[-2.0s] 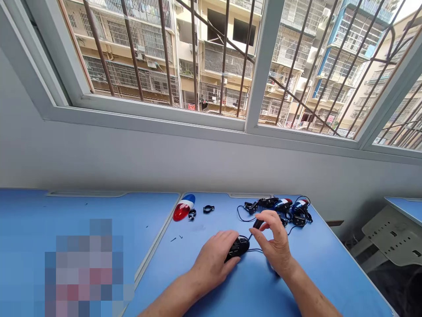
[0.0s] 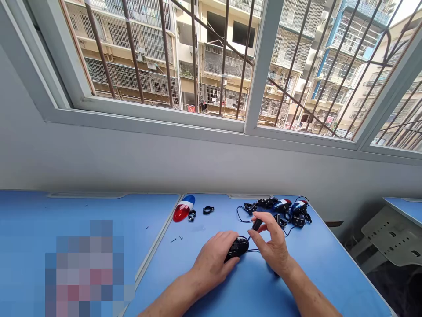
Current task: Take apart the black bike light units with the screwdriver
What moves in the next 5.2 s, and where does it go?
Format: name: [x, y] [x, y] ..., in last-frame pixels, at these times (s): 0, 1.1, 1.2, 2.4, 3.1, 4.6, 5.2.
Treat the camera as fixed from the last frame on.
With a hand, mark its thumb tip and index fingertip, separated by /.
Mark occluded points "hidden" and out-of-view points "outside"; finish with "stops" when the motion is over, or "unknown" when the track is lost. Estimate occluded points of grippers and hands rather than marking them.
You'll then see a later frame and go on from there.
black-handled screwdriver: [255, 227] [255, 229] [255, 229] [254, 227] [255, 227] [255, 228] [263, 218]
right hand: [219, 228]/[217, 215] [220, 229]/[217, 217] [219, 229]/[217, 218] [222, 227]/[220, 214] [222, 226]/[221, 213] [221, 227]/[218, 216] [230, 216]/[231, 211]

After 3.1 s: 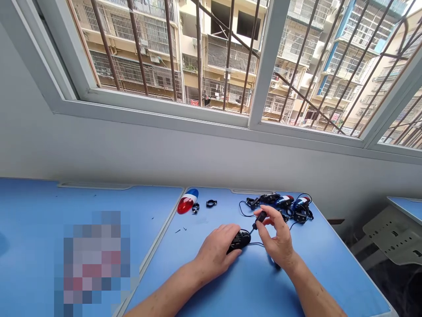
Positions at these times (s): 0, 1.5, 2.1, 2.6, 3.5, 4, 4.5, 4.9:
black-handled screwdriver: [258, 222] [258, 222] [266, 213] [264, 219] [277, 236] stops
left hand: [200, 249]/[206, 239] [200, 249]/[206, 238] [198, 245]/[203, 235] [198, 244]/[202, 234] [199, 243]/[204, 232] [198, 246]/[207, 232] [199, 248]/[210, 233] [196, 252]/[206, 226]
right hand: [224, 221]/[224, 208] [223, 222]/[221, 211] [232, 211]/[233, 206] [226, 213]/[229, 212] [226, 229]/[224, 211] [209, 248]/[203, 218] [209, 248]/[201, 223] [210, 249]/[201, 228]

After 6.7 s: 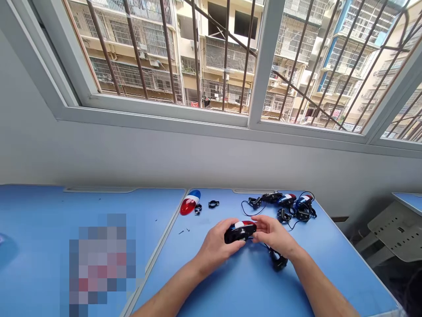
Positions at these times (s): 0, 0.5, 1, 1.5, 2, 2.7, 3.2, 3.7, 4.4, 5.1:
black bike light body with wired switch: [240, 233] [240, 233] [239, 232] [231, 225] [230, 223] [236, 221] [241, 230] [229, 218] [236, 236] [241, 243]
red, white and blue light cover: [243, 225] [242, 226] [240, 222] [236, 214] [231, 207] [232, 214] [241, 224] [226, 210] [239, 222] [240, 232]
left hand: [205, 239]/[206, 227] [201, 238]/[210, 222] [204, 237]/[206, 221] [202, 221]/[200, 223] [195, 212]/[196, 217] [203, 219]/[198, 207] [208, 234]/[206, 212] [196, 214]/[194, 206] [205, 228]/[204, 228] [204, 240]/[208, 232]
right hand: [217, 236]/[211, 218] [216, 229]/[211, 223] [214, 228]/[213, 223] [211, 233]/[209, 229] [203, 248]/[200, 246] [201, 235]/[198, 237] [199, 240]/[198, 237] [199, 244]/[197, 244] [221, 215]/[222, 216] [220, 218]/[221, 218]

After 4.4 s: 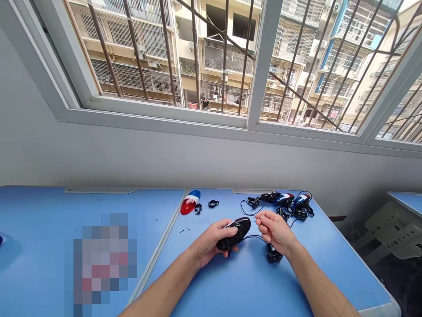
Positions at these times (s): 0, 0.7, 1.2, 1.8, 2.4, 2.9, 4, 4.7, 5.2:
black bike light body with wired switch: [234, 233] [239, 240] [240, 244] stops
red, white and blue light cover: [237, 220] [239, 230] [239, 234] hidden hidden hidden hidden hidden hidden
left hand: [204, 226]/[203, 226] [204, 238]/[207, 230] [205, 231]/[206, 234] [206, 231]/[207, 238] [214, 213]/[212, 204] [225, 219]/[230, 216] [169, 213]/[168, 214] unknown
right hand: [220, 214]/[221, 215] [219, 216]/[220, 216] [210, 245]/[208, 234] [213, 225]/[213, 227] [227, 205]/[221, 207] [223, 209]/[221, 209] [226, 211]/[223, 210] [221, 216]/[219, 216] [219, 221]/[216, 218]

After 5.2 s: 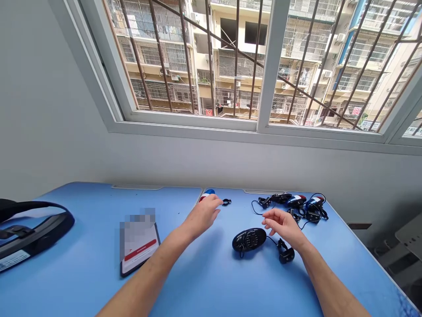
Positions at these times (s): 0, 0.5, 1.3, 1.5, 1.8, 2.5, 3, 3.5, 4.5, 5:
black bike light body with wired switch: [249, 240] [250, 242] [245, 235] [244, 233] [241, 229] [236, 221] [232, 218] [239, 227] [254, 237] [250, 238]
red, white and blue light cover: hidden hidden hidden [259, 232] [254, 238] [248, 236] [256, 226] [262, 214] [255, 217] [250, 224]
left hand: [185, 211]/[188, 212] [214, 260]/[222, 226] [209, 247]/[214, 231] [211, 244]/[214, 230] [211, 240]/[214, 227] [209, 228]/[210, 217] [208, 219]/[208, 217] [209, 232]/[209, 222] [218, 241]/[224, 225] [207, 234]/[210, 209]
right hand: [228, 219]/[226, 216] [224, 249]/[213, 225] [220, 247]/[215, 222] [220, 244]/[215, 220] [220, 243]/[215, 226] [223, 242]/[219, 226] [228, 233]/[224, 219] [232, 219]/[232, 207] [225, 224]/[224, 209] [223, 231]/[220, 215]

